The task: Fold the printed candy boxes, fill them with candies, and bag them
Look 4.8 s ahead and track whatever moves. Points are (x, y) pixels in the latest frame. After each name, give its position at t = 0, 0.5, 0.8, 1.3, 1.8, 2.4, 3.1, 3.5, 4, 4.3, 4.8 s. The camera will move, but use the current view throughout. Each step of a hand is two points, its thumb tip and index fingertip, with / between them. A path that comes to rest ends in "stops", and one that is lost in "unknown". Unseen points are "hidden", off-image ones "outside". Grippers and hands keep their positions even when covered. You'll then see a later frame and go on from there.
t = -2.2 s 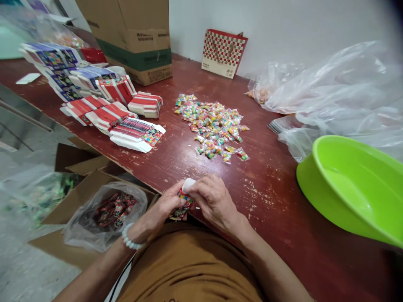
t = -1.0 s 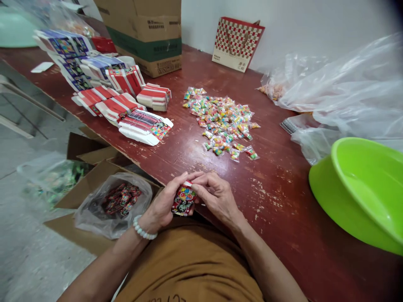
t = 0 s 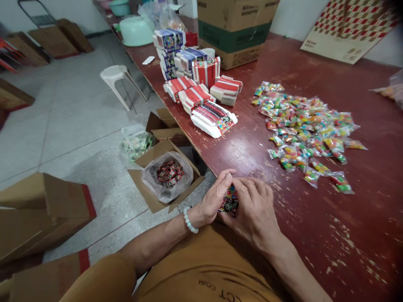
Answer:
fanned stack of flat printed boxes: (213, 118) (213, 118) (213, 118) (216, 117) (218, 122) (240, 133) (238, 136) stops
printed candy box: hidden hidden hidden hidden hidden (242, 151) (266, 186) (267, 191) (278, 194) (273, 205) (269, 210)
left hand: (233, 174)/(239, 174) (189, 146)/(184, 135) (213, 113)/(205, 101) (216, 119)/(206, 108) (217, 126)/(211, 113) (233, 140)/(232, 125) (278, 194)/(280, 202) (290, 201)/(279, 201) (286, 196)/(268, 166) (282, 199)/(276, 188) (280, 190)/(279, 187)
right hand: (223, 205)/(228, 179) (228, 183)/(230, 165) (238, 175)/(236, 164) (229, 123)/(235, 110) (224, 128)/(232, 117) (261, 151)/(262, 141) (285, 169)/(281, 154) (284, 191)/(274, 174) (290, 186)/(295, 175) (290, 192)/(284, 192) (287, 198)/(282, 198)

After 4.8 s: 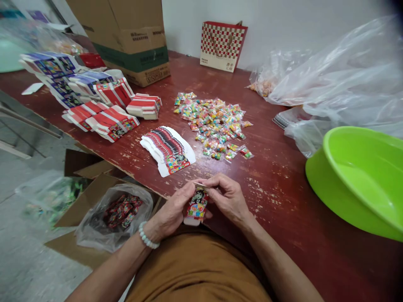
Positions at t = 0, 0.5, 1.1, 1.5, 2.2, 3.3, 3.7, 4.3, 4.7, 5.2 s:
printed candy box: (197, 205) (194, 203) (192, 210) (181, 221) (186, 198) (188, 205) (184, 207) (175, 208) hidden hidden
small clear candy packet: (246, 152) (246, 152) (246, 152) (242, 148) (196, 186) hidden hidden hidden hidden hidden
left hand: (198, 184)/(204, 180) (194, 175)/(211, 189) (192, 181)/(203, 181) (183, 211)/(183, 210) (192, 207)/(197, 198) (188, 183)/(201, 190) (182, 175)/(205, 189) (179, 185)/(190, 187) (119, 190)/(116, 187) (164, 172)/(160, 178)
right hand: (205, 187)/(203, 189) (198, 185)/(193, 185) (196, 197)/(188, 196) (243, 148)/(244, 145) (198, 183)/(198, 176) (194, 189)/(195, 179) (191, 194)/(186, 193) (180, 205)/(176, 199) (192, 162)/(193, 154) (189, 163)/(194, 153)

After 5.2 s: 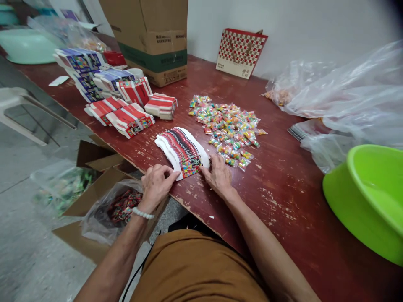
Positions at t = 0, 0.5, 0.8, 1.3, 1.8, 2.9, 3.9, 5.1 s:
printed candy box: (190, 168) (199, 175) (205, 194) (201, 210) (205, 206) (208, 207) (221, 193) (210, 208)
left hand: (178, 173)/(173, 178) (187, 185)/(181, 189) (185, 182)/(196, 189) (201, 216)/(217, 210) (215, 217)/(218, 207) (220, 224)/(220, 201) (222, 195)/(209, 173) (211, 181)/(223, 186)
right hand: (202, 166)/(207, 156) (211, 167)/(211, 166) (216, 176)/(214, 174) (206, 199)/(205, 170) (211, 200)/(214, 181) (212, 226)/(209, 196) (226, 185)/(230, 178) (217, 190)/(217, 192)

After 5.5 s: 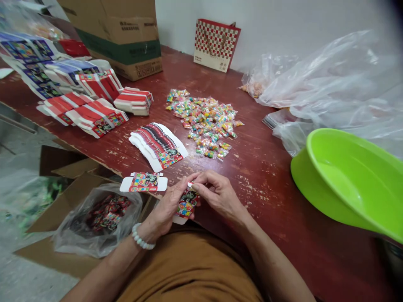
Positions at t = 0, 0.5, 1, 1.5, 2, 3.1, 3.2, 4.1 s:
printed candy box: (186, 204) (188, 203) (184, 223) (153, 222) (176, 200) (176, 203) (175, 204) hidden
small clear candy packet: (222, 153) (222, 153) (222, 151) (220, 161) (184, 185) hidden hidden hidden
left hand: (191, 177)/(199, 175) (191, 177)/(200, 175) (185, 203)/(191, 200) (157, 229)/(163, 220) (188, 203)/(189, 188) (176, 170)/(196, 176) (174, 170)/(196, 178) unknown
right hand: (193, 185)/(196, 191) (192, 182)/(194, 189) (217, 154)/(217, 151) (218, 157)/(220, 156) (186, 180)/(188, 181) (178, 185)/(181, 188) (177, 183)/(180, 187) (172, 191)/(171, 182)

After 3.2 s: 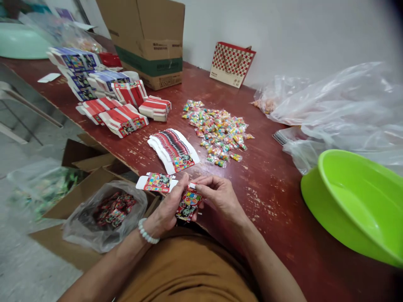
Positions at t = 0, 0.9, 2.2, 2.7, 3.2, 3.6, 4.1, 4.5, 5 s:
printed candy box: (157, 183) (157, 183) (179, 208) (197, 194) (197, 202) (195, 204) (195, 203) (191, 205) (178, 225)
right hand: (193, 185)/(195, 189) (184, 193)/(183, 185) (192, 197)/(194, 174) (200, 182)/(204, 171) (204, 185)/(205, 187) (205, 187)/(206, 188) (200, 186)/(199, 188) (200, 193)/(196, 195) (217, 167)/(221, 166)

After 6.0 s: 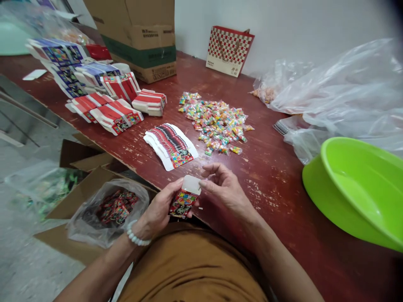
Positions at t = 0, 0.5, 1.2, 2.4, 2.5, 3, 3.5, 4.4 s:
left hand: (187, 180)/(199, 187) (186, 175)/(202, 177) (190, 181)/(196, 174) (191, 176)/(203, 176) (191, 179)/(202, 177) (178, 175)/(187, 178) (133, 175)/(129, 165) (170, 165)/(166, 157)
right hand: (198, 182)/(201, 174) (194, 188)/(187, 188) (192, 189)/(196, 178) (191, 187)/(194, 191) (190, 191)/(191, 192) (180, 209)/(176, 184) (191, 164)/(195, 153) (193, 155)/(197, 152)

